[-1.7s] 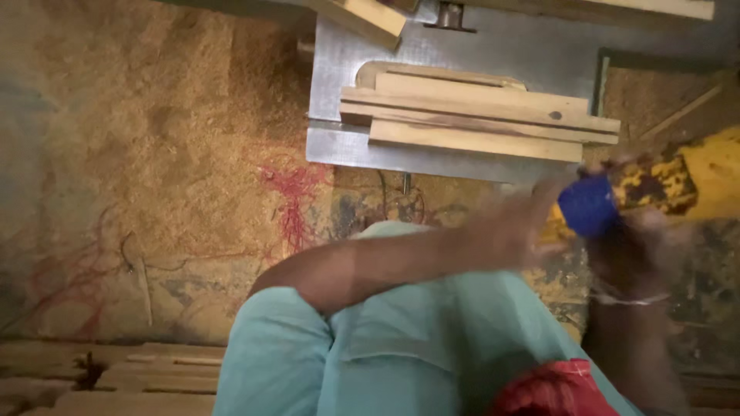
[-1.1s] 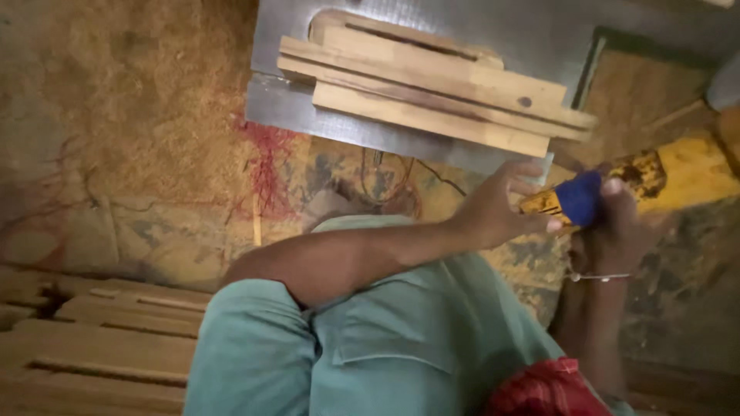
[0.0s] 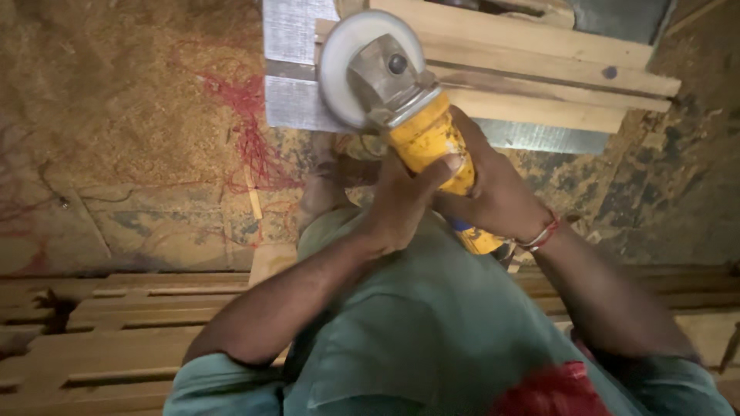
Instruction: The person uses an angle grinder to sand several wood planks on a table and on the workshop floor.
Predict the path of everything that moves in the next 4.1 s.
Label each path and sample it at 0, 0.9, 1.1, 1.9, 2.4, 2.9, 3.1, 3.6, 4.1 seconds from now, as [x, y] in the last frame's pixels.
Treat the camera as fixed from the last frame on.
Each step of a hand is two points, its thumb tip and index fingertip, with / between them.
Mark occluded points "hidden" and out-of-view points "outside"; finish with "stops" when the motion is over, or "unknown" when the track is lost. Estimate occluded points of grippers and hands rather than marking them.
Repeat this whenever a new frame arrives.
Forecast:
yellow angle grinder: [419, 125] [635, 163] [681, 172] [529, 159] [400, 140] [481, 159] [519, 168] [619, 186] [704, 196]
left hand: [450, 162]/[438, 132] [659, 206]/[646, 168] [705, 214]/[693, 178] [560, 198]/[542, 162] [429, 174]/[429, 151] [511, 202]/[508, 175] [547, 209]/[543, 180] [642, 229]/[630, 197] [726, 236]/[703, 203]
right hand: [433, 200]/[448, 104] [616, 221]/[651, 158] [656, 225]/[691, 168] [527, 226]/[554, 152] [415, 207]/[426, 125] [479, 222]/[499, 150] [511, 228]/[531, 159] [606, 242]/[626, 182] [688, 237]/[709, 193]

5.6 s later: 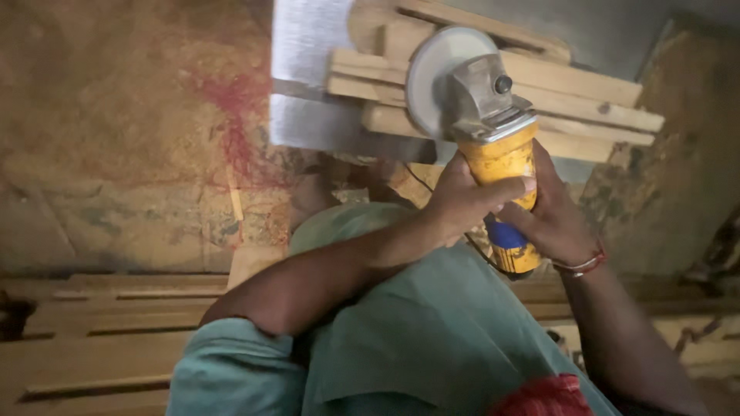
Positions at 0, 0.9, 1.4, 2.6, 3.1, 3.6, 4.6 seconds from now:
yellow angle grinder: [495, 148] [679, 184] [555, 180] [591, 173] [661, 187] [443, 171] [639, 189]
left hand: [528, 184]/[524, 152] [698, 223]/[677, 191] [585, 217]/[571, 184] [609, 210]/[590, 181] [677, 227]/[657, 194] [473, 201]/[458, 179] [656, 223]/[640, 194]
right hand: [496, 207]/[514, 134] [657, 226]/[681, 180] [547, 236]/[576, 172] [585, 224]/[606, 168] [642, 227]/[660, 191] [466, 228]/[476, 156] [625, 227]/[652, 184]

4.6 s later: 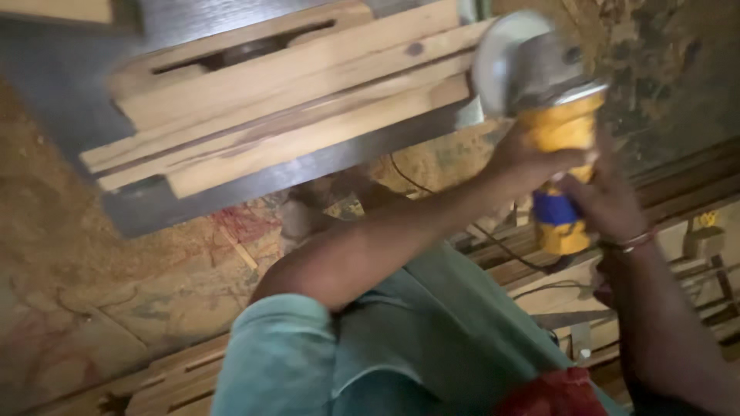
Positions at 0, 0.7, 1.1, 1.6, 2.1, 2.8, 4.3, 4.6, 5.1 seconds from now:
yellow angle grinder: [557, 125] [539, 127] [446, 130] [237, 190] [248, 184] [450, 162] [261, 196] [299, 183] [389, 169]
left hand: [582, 158]/[570, 127] [292, 157]/[202, 88] [351, 202]/[300, 133] [264, 210]/[262, 183] [281, 199]/[283, 179] [483, 186]/[469, 153] [288, 211]/[286, 185] [328, 206]/[317, 173] [414, 198]/[399, 164]
right hand: [552, 173]/[572, 115] [518, 176]/[536, 139] [432, 191]/[452, 131] [281, 251]/[256, 157] [293, 241]/[276, 151] [456, 223]/[448, 149] [301, 240]/[288, 162] [326, 233]/[320, 155] [407, 223]/[404, 153]

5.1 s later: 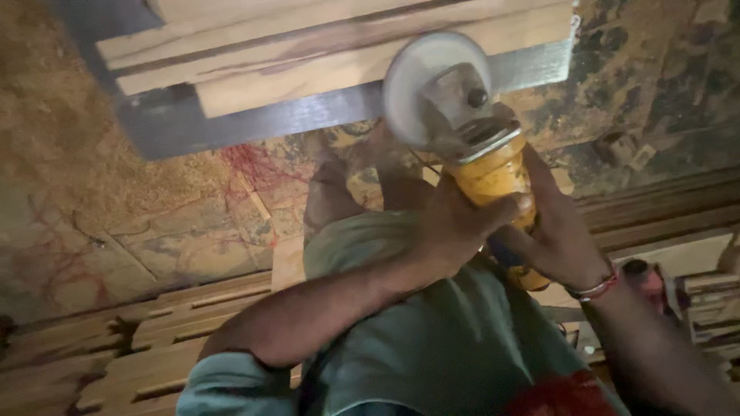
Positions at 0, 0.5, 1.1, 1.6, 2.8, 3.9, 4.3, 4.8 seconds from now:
yellow angle grinder: [486, 162] [618, 147] [473, 167] [277, 177] [368, 173] [637, 145] [569, 160] [356, 179]
left hand: [518, 202]/[497, 157] [644, 192]/[615, 140] [508, 200]/[486, 158] [320, 203]/[313, 181] [404, 207]/[392, 167] [669, 188]/[632, 134] [602, 201]/[571, 148] [388, 212]/[367, 168]
right hand: [493, 224]/[509, 147] [601, 202]/[631, 131] [482, 228]/[489, 162] [327, 236]/[324, 145] [393, 245]/[407, 151] [600, 214]/[675, 130] [546, 235]/[583, 147] [382, 252]/[391, 152]

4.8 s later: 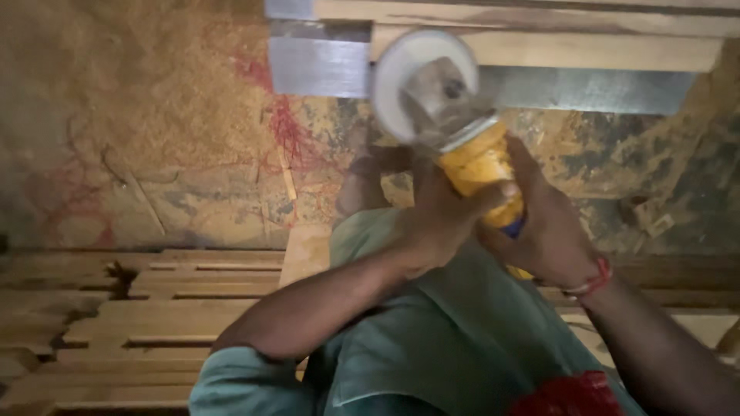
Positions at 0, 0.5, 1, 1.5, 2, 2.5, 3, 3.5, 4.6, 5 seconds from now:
yellow angle grinder: [472, 153] [395, 140] [558, 157] [739, 183] [564, 187] [324, 172] [499, 174] [733, 199] [358, 172] [432, 187]
left hand: [505, 187]/[483, 145] [434, 174]/[429, 146] [596, 198]/[579, 158] outside/[735, 175] [592, 228]/[574, 186] [367, 200]/[348, 159] [537, 211]/[524, 183] outside/[727, 196] [411, 202]/[398, 171] [479, 222]/[468, 193]
right hand: [479, 229]/[514, 133] [416, 218]/[440, 115] [547, 235]/[606, 149] [696, 239]/outside [543, 252]/[602, 179] [376, 251]/[369, 149] [509, 249]/[547, 163] [688, 260]/outside [402, 253]/[408, 152] [468, 269]/[477, 172]

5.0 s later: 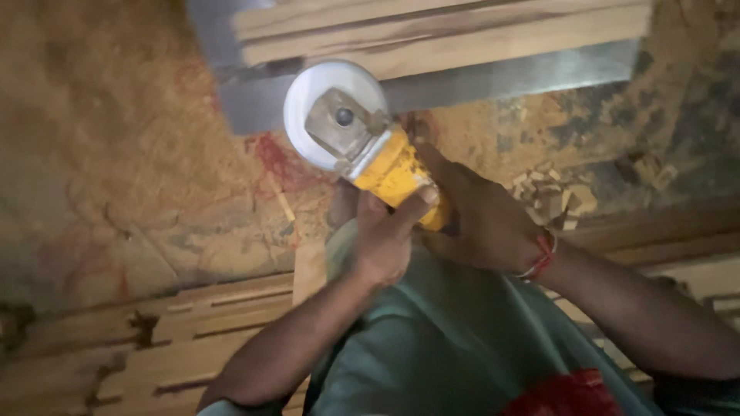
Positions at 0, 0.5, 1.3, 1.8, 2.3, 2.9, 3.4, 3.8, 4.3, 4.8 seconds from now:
yellow angle grinder: [384, 165] [677, 165] outside outside outside [587, 138] [455, 143] [387, 153] [581, 145] outside
bundle of light wooden planks: [457, 23] [457, 23] [451, 73] outside [426, 35] [498, 2] stops
left hand: [431, 190]/[419, 165] [715, 207]/[691, 168] [457, 97]/[447, 5] [488, 6]/outside [449, 62]/[448, 11] [632, 167]/[626, 144] [487, 179]/[477, 151] [423, 184]/[422, 154] [621, 180]/[603, 152] outside/[725, 141]
right hand: [433, 239]/[427, 144] [646, 238]/[722, 153] outside outside [681, 226]/outside [583, 220]/[629, 115] [476, 227]/[489, 120] [429, 228]/[428, 124] [586, 233]/[633, 126] [724, 209]/outside

